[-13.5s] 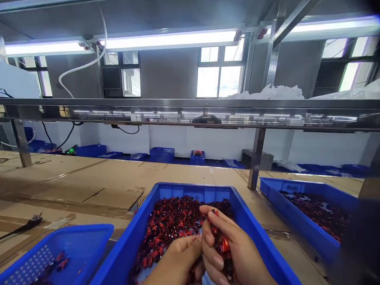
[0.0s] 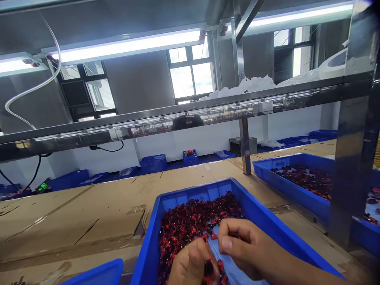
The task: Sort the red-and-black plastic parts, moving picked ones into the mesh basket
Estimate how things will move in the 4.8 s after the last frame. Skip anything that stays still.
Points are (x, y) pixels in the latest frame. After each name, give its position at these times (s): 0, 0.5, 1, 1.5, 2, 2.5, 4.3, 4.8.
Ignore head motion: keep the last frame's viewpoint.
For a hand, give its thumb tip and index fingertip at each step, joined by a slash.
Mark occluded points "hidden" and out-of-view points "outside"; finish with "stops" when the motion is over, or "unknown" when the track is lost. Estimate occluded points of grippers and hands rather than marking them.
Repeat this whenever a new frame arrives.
small bunch of red-and-black plastic parts: hidden (239, 239) (238, 230) (237, 223) (241, 258) outside outside hidden
handful of red-and-black plastic parts: hidden hidden (212, 282) (216, 265) hidden hidden hidden hidden
right hand: (222, 242)/(223, 251) (229, 225)/(230, 238) outside/(197, 272) (219, 218)/(225, 229) (219, 215)/(231, 232) (214, 240)/outside outside outside

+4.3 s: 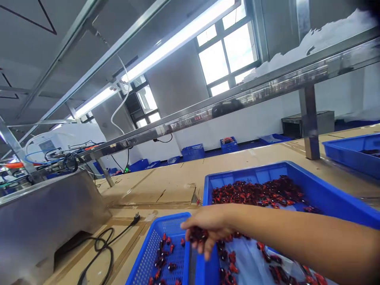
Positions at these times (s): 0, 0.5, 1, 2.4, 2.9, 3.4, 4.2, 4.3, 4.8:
handful of red-and-black plastic parts: hidden hidden (304, 230) (265, 203) (267, 205) (255, 203) (247, 202) (249, 205) (253, 205)
right hand: (183, 227)/(188, 241) (208, 238)/(225, 240) (242, 185)/(252, 188) (267, 213)/(258, 193) (270, 206)/(261, 203) (266, 204)/(263, 198) (257, 172)/(254, 187) (260, 169)/(253, 191) (260, 213)/(249, 194)

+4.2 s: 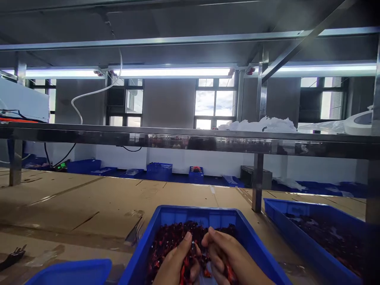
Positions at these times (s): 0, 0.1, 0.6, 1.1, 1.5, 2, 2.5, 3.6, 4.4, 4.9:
handful of red-and-black plastic parts: (188, 265) (189, 269) (192, 273) (192, 279) (189, 282) outside (200, 282) (176, 263) (179, 283) outside
left hand: (189, 229)/(200, 256) (191, 231)/(202, 257) (195, 237)/(199, 280) (190, 234)/outside (189, 234)/outside (194, 238)/(203, 283) (192, 237)/(202, 280) (184, 229)/(188, 241) (185, 236)/(189, 268) (191, 241)/outside
right hand: (209, 223)/(201, 242) (213, 220)/(199, 246) outside/(193, 253) (217, 232)/(218, 262) outside/(200, 264) outside outside/(199, 277) (210, 238)/(212, 261) (209, 245)/(210, 263) (203, 257)/(206, 279)

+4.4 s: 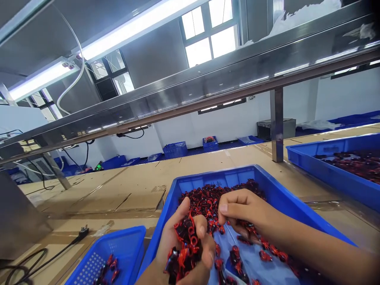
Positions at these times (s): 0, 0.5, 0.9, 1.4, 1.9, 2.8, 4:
handful of red-and-black plastic parts: (186, 247) (175, 255) (177, 234) (182, 226) (178, 221) (185, 239) (190, 232)
left hand: (190, 202)/(193, 234) (194, 207)/(170, 274) (182, 202)/(191, 217) (179, 200)/(187, 205) (178, 201)/(186, 202) (187, 200)/(200, 222) (193, 204)/(195, 220)
right hand: (217, 206)/(220, 222) (213, 217)/(219, 235) (210, 220)/(219, 239) (209, 221)/(214, 233) (211, 229)/(220, 245) (209, 243)/(219, 258) (209, 247)/(197, 242)

